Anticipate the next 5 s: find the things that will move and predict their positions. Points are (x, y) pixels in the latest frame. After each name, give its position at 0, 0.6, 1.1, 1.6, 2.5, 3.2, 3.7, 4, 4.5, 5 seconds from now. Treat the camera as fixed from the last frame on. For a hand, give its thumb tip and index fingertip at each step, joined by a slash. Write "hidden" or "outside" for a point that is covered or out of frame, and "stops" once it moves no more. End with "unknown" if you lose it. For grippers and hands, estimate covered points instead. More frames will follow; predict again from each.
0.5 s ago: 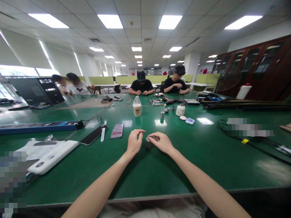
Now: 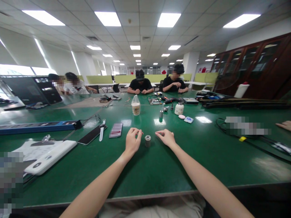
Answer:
tiny metal screw: (156, 133) (150, 132) (146, 135) (149, 135) (142, 133) (149, 134) (147, 136) (147, 136) (147, 136) (157, 134)
left hand: (141, 131)/(143, 134) (139, 134)/(140, 142) (142, 133)/(144, 137) (149, 136)/(149, 135) (141, 134)/(142, 134) (148, 135)/(148, 134) (143, 132)/(145, 132) (143, 132)/(145, 132) unknown
right hand: (157, 133)/(156, 133) (151, 133)/(150, 132) (148, 135)/(146, 135) (153, 132)/(148, 133) (155, 131)/(150, 132) (153, 133)/(150, 133) (148, 136)/(147, 136) (148, 135)/(147, 136) (147, 136)/(148, 136) (157, 134)/(158, 134)

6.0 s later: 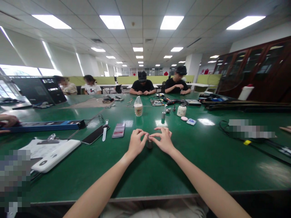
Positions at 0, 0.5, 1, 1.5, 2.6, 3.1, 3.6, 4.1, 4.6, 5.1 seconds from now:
left hand: (147, 134)/(149, 135) (147, 134)/(148, 134) (152, 139)/(151, 137) (148, 133)/(147, 132) (144, 132)/(145, 128) (146, 140)/(149, 137) (148, 133)/(149, 132) (151, 137)/(153, 136) (145, 131)/(144, 124) (146, 134)/(148, 131)
right hand: (150, 138)/(150, 137) (150, 137)/(150, 136) (160, 131)/(156, 128) (161, 133)/(155, 131) (160, 133)/(156, 132) (160, 133)/(156, 132) (160, 134)/(155, 133) (158, 134)/(154, 133) (155, 135)/(152, 133) (151, 135)/(151, 134)

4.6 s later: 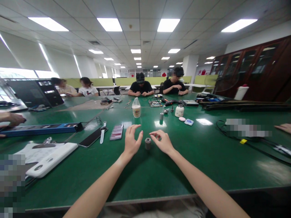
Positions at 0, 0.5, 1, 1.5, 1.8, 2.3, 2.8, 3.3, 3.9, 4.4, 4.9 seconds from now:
tiny metal screw: (148, 139) (147, 137) (157, 134) (149, 134) (147, 137) (147, 139) (143, 132) (138, 137) (149, 137) (147, 139) (147, 139)
left hand: (141, 132)/(141, 126) (143, 135)/(145, 133) (140, 134)/(142, 130) (141, 135)/(142, 130) (142, 135)/(143, 130) (146, 136)/(146, 134) (141, 133)/(142, 132) (138, 137)/(137, 137) (148, 138)/(149, 137) (144, 134)/(145, 130) (144, 135)/(144, 132)
right hand: (152, 136)/(150, 134) (148, 136)/(148, 136) (158, 134)/(158, 133) (151, 135)/(150, 134) (148, 137)/(147, 137) (152, 133)/(149, 131) (156, 134)/(151, 134) (156, 135)/(151, 134) (158, 135)/(151, 133) (154, 136)/(150, 134) (150, 134)/(150, 133)

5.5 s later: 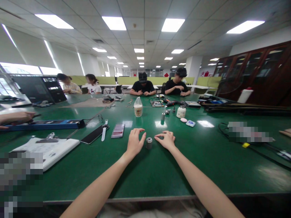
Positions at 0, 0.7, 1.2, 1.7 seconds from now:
tiny metal screw: (155, 137) (148, 137) (151, 138) (140, 134)
left hand: (145, 134)/(145, 131) (146, 134)/(146, 132) (150, 139)/(150, 137) (139, 133)/(139, 133)
right hand: (156, 137)/(156, 136) (149, 138)/(149, 137) (158, 133)/(155, 132) (160, 133)/(156, 132)

